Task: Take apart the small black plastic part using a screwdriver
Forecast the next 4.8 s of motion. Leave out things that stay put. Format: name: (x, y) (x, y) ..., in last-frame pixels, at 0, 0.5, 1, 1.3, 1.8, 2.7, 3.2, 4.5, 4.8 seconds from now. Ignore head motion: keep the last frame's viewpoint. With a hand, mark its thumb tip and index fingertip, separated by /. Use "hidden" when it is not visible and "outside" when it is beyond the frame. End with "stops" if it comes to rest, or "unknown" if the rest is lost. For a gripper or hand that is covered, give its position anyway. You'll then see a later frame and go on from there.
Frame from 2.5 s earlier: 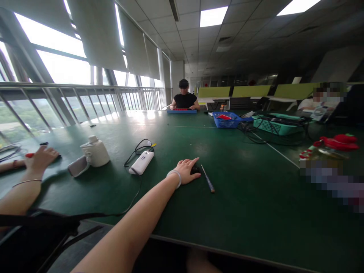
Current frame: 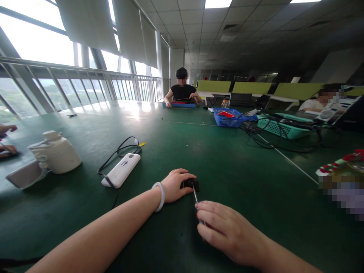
screwdriver: (197, 205) (197, 208) (197, 208) (196, 208) (203, 202) (205, 200) (207, 195) (214, 190) (219, 188)
left hand: (192, 190)/(196, 177) (192, 190)/(196, 177) (191, 189)/(196, 176) (191, 189)/(196, 177) (191, 190)/(195, 179) (191, 189)/(194, 175) (191, 189)/(193, 170) (192, 191)/(197, 178) (191, 191)/(197, 178)
right hand: (204, 233)/(200, 232) (202, 237)/(199, 236) (205, 230)/(196, 228) (200, 234)/(196, 234) (210, 213)/(199, 209) (217, 210)/(204, 209) (220, 207)/(205, 205) (219, 194)/(215, 192) (223, 190)/(220, 188)

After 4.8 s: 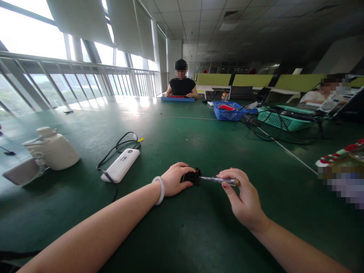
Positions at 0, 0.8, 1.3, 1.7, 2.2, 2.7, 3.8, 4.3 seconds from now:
screwdriver: (220, 180) (214, 185) (208, 193) (219, 181) (219, 174) (216, 173) stops
flat black plastic cover: hidden hidden hidden (187, 175) (185, 168) hidden (174, 165) hidden
left hand: (192, 184)/(197, 171) (193, 185)/(197, 170) (193, 185)/(197, 170) (193, 182)/(196, 169) (182, 167)/(188, 164) (185, 171)/(195, 164) (191, 176)/(201, 175) (192, 177)/(199, 174)
right hand: (223, 182)/(221, 180) (217, 189)/(214, 187) (211, 197)/(205, 195) (224, 189)/(220, 184) (221, 176)/(217, 173) (219, 177)/(215, 172) stops

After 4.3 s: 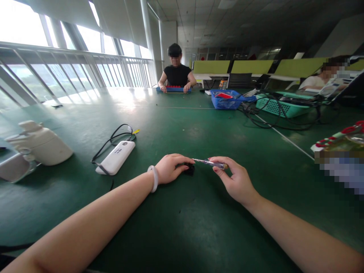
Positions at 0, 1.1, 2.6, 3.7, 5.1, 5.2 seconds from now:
screwdriver: (211, 163) (212, 163) (203, 185) (200, 182) (205, 184) (203, 184)
flat black plastic cover: hidden (177, 158) hidden hidden (182, 168) (182, 167)
left hand: (188, 166)/(195, 163) (173, 160)/(178, 148) (188, 174)/(192, 159) (188, 175)/(191, 161) stops
right hand: (214, 167)/(210, 161) (215, 166)/(210, 161) (215, 195)/(205, 199) (218, 196)/(201, 197) (213, 189)/(204, 190) (212, 188)/(202, 190)

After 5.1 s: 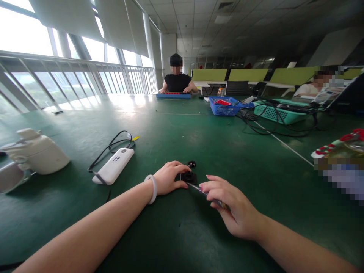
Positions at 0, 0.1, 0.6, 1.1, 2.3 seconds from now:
screwdriver: (206, 195) (205, 195) (212, 169) (207, 175) (208, 174)
flat black plastic cover: (182, 177) (182, 176) (182, 159) hidden (182, 169)
left hand: (189, 187)/(191, 171) (189, 187)/(191, 171) (177, 163)/(182, 153) (177, 169)/(191, 163) (183, 172)/(189, 164)
right hand: (214, 201)/(206, 202) (214, 199)/(203, 202) (218, 177)/(211, 173) (212, 180)/(204, 178) (213, 180)/(207, 175)

